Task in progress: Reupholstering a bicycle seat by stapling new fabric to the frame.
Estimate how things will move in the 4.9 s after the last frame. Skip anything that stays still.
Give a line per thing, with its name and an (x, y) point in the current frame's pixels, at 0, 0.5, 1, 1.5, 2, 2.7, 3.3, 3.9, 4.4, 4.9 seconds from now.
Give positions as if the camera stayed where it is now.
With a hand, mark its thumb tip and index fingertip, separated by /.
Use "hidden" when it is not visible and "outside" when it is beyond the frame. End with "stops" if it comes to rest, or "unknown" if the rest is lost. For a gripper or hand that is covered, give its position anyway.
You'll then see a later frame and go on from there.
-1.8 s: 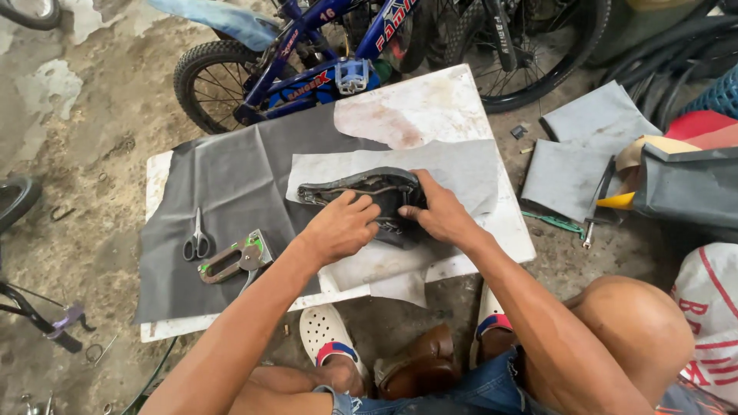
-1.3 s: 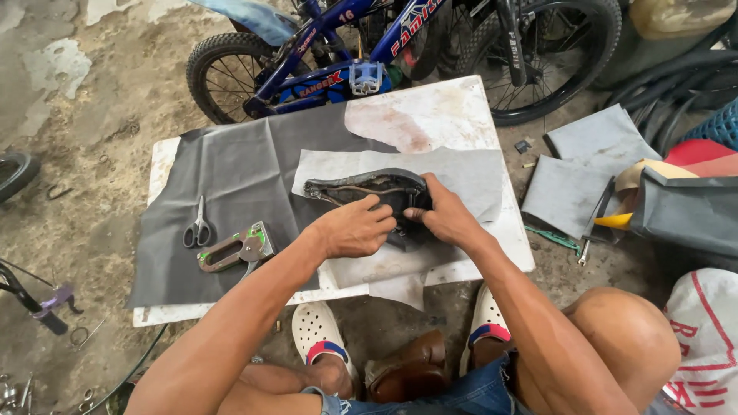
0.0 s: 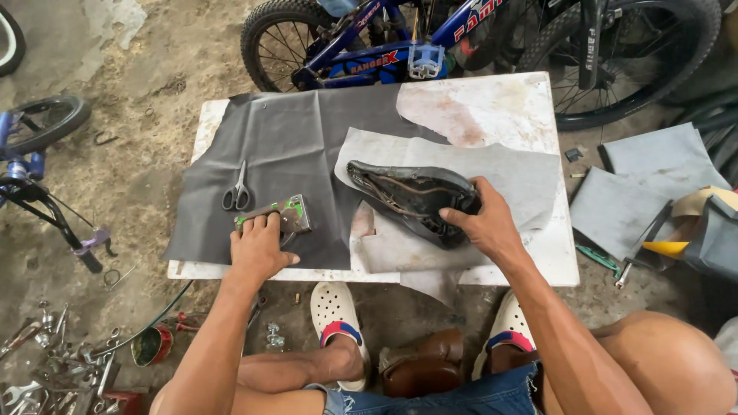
black bicycle saddle: (417, 199) (416, 200) (419, 198) (414, 202) (410, 204) (408, 199) (409, 207) (415, 209) (414, 210) (400, 229)
black vinyl seat cover piece with grey backing: (461, 167) (461, 167) (461, 167) (461, 167) (461, 167) (461, 167) (461, 167) (461, 167) (461, 167) (428, 201)
metal staple gun with green trim: (277, 220) (342, 249) (387, 253) (390, 250) (397, 246) (391, 242) (304, 219) (284, 231) (277, 244) (260, 247)
left hand: (295, 261)/(275, 220) (343, 271)/(340, 252) (392, 266)/(374, 260) (407, 259)/(379, 254) (412, 262)/(390, 252) (401, 265)/(383, 260) (322, 250)/(291, 221) (305, 258)/(293, 218) (309, 246)/(299, 224) (345, 231)/(340, 233)
right hand: (443, 213)/(459, 195) (438, 228)/(440, 196) (444, 225)/(444, 202) (446, 236)/(438, 215) (449, 238)/(436, 215) (444, 234)/(435, 220) (427, 233)/(432, 194) (445, 211)/(462, 184) (448, 200)/(453, 182) (428, 227)/(434, 224)

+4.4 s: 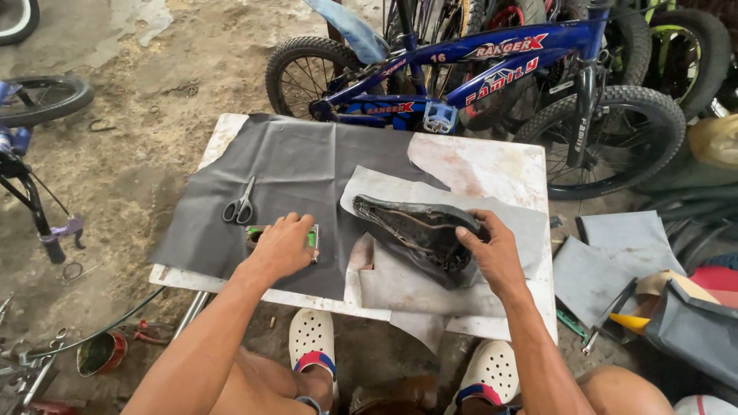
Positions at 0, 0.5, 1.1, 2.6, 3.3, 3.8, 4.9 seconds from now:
black bicycle saddle: (424, 234) (409, 250) (416, 242) (401, 235) (396, 232) (394, 232) (415, 278)
black vinyl seat cover piece with grey backing: (455, 207) (437, 229) (449, 257) (401, 283) (400, 262) (393, 259) (413, 273)
metal staple gun with green trim: (288, 243) (271, 247) stops
left hand: (313, 253)/(306, 229) (356, 242)/(348, 245) (382, 253)/(358, 254) (390, 211)/(389, 193) (377, 289)/(388, 249) (372, 259)/(382, 256) (323, 191)/(316, 177)
right hand: (459, 230)/(463, 214) (439, 251)/(440, 250) (451, 225)/(459, 217) (428, 267)/(438, 275) (418, 262)/(419, 276) (393, 275)/(395, 229) (425, 248)/(430, 259)

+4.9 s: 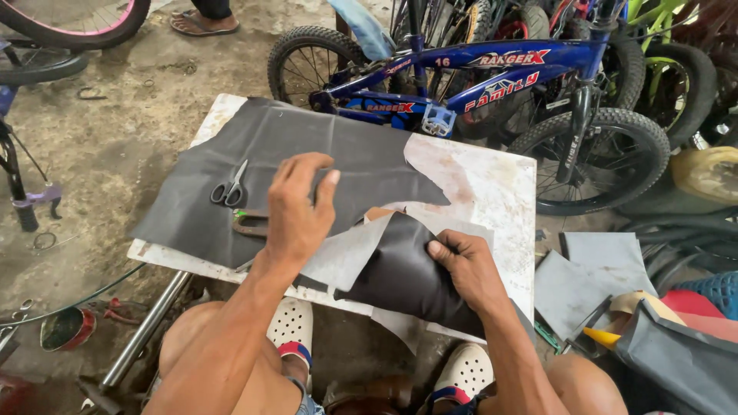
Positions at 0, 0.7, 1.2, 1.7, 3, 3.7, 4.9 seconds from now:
black bicycle saddle: (415, 274) (411, 285) (421, 278) (410, 224) (426, 223) (452, 241) (434, 250)
black vinyl seat cover piece with grey backing: (409, 271) (414, 293) (424, 287) (416, 227) (426, 223) (421, 226) (385, 242)
left hand: (338, 178)/(332, 164) (413, 264)/(407, 243) (414, 246)/(405, 245) (348, 186)/(342, 186) (370, 192)/(369, 191) (426, 278)/(439, 261) (392, 300)/(405, 275)
right hand: (428, 245)/(431, 257) (422, 251)/(427, 261) (426, 247)/(431, 254) (500, 245)/(552, 198) (517, 217)/(526, 207) (473, 281)/(459, 241) (423, 285)/(424, 283)

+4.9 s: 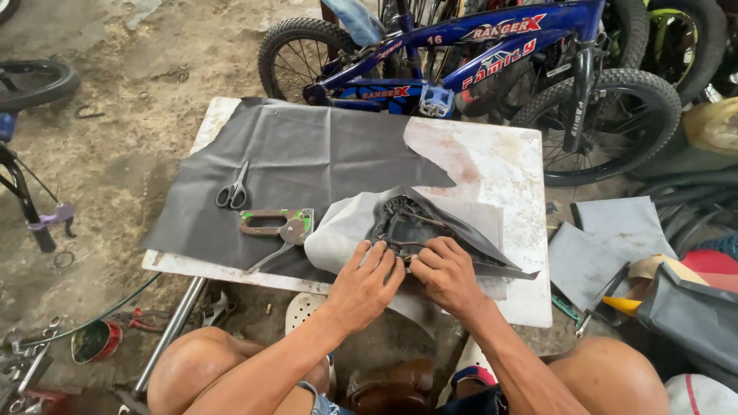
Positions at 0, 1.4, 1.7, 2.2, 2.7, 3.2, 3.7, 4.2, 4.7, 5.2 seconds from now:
black bicycle saddle: (424, 231) (429, 250) (424, 246) (420, 239) (428, 222) (436, 216) (443, 216) (452, 212) (456, 201) (440, 198)
black vinyl seat cover piece with grey backing: (375, 228) (403, 259) (404, 267) (407, 266) (418, 264) (461, 251) (473, 241) (482, 243) (496, 222) (496, 220)
left hand: (387, 285)/(397, 259) (391, 214)/(397, 203) (381, 211)/(386, 204) (382, 220)/(377, 220) (390, 226)/(377, 227) (408, 248)/(404, 261) (419, 270)/(419, 269) (401, 260)/(432, 241) (451, 235)/(470, 232) (445, 243)/(444, 237)
right hand: (416, 267)/(416, 265) (433, 290)/(429, 285) (449, 280)/(442, 279) (460, 265)/(445, 264) (471, 244)/(462, 244) (476, 201)/(467, 198) (420, 281)/(434, 261) (441, 259)/(445, 255) (475, 244)/(479, 234) (470, 250)/(464, 237)

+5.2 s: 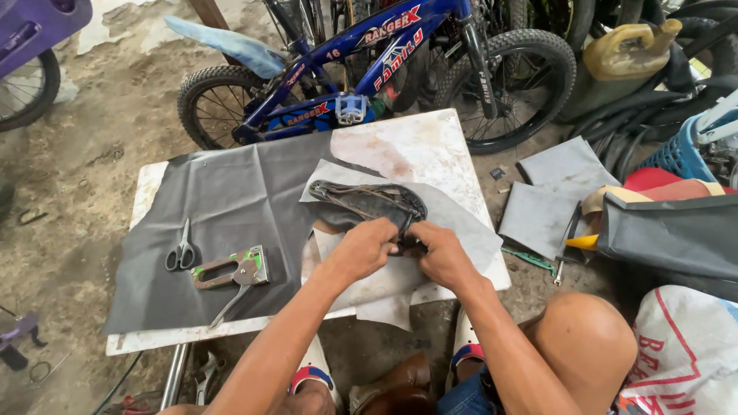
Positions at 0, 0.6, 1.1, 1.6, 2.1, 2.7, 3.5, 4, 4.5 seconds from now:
black bicycle saddle: (375, 207) (359, 223) (355, 225) (356, 233) (346, 228) stops
black vinyl seat cover piece with grey backing: (432, 213) (394, 236) (390, 264) (384, 242) (378, 225) stops
left hand: (392, 249)/(390, 243) (372, 275)/(372, 265) (347, 280)/(351, 270) (339, 287)/(341, 273) (337, 277)/(313, 238) (335, 280)/(299, 236) (330, 274)/(311, 236) (330, 265)/(311, 237) (339, 262)/(324, 250)
right hand: (418, 249)/(408, 238) (392, 239)/(407, 198) (388, 228)/(397, 210) (380, 245)/(394, 237) (345, 285)/(364, 230) (351, 313)/(338, 287) (347, 314)/(334, 279) (340, 313)/(329, 276) (340, 313)/(329, 274)

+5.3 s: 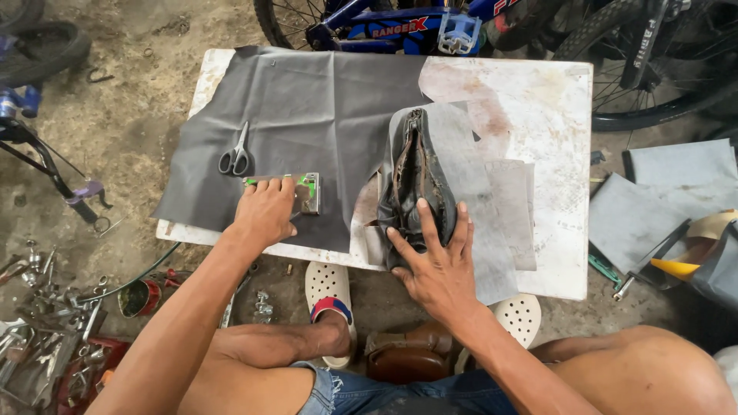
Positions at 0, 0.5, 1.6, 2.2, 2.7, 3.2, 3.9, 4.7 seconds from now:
metal staple gun with green trim: (288, 194) (297, 200) (358, 239) (362, 237) (363, 236) (365, 234) (367, 235) (371, 235)
left hand: (292, 231)/(286, 190) (296, 224)/(286, 191) (355, 261)/(338, 240) (364, 259)/(345, 241) (371, 253)/(340, 240) (370, 255)/(339, 239) (368, 257)/(341, 245) (369, 258)/(344, 244)
right hand: (396, 270)/(389, 233) (401, 268)/(391, 233) (410, 262)/(397, 231) (410, 264)/(398, 232) (431, 261)/(410, 228) (431, 257)/(417, 234) (393, 281)/(403, 268) (416, 260)/(417, 252)

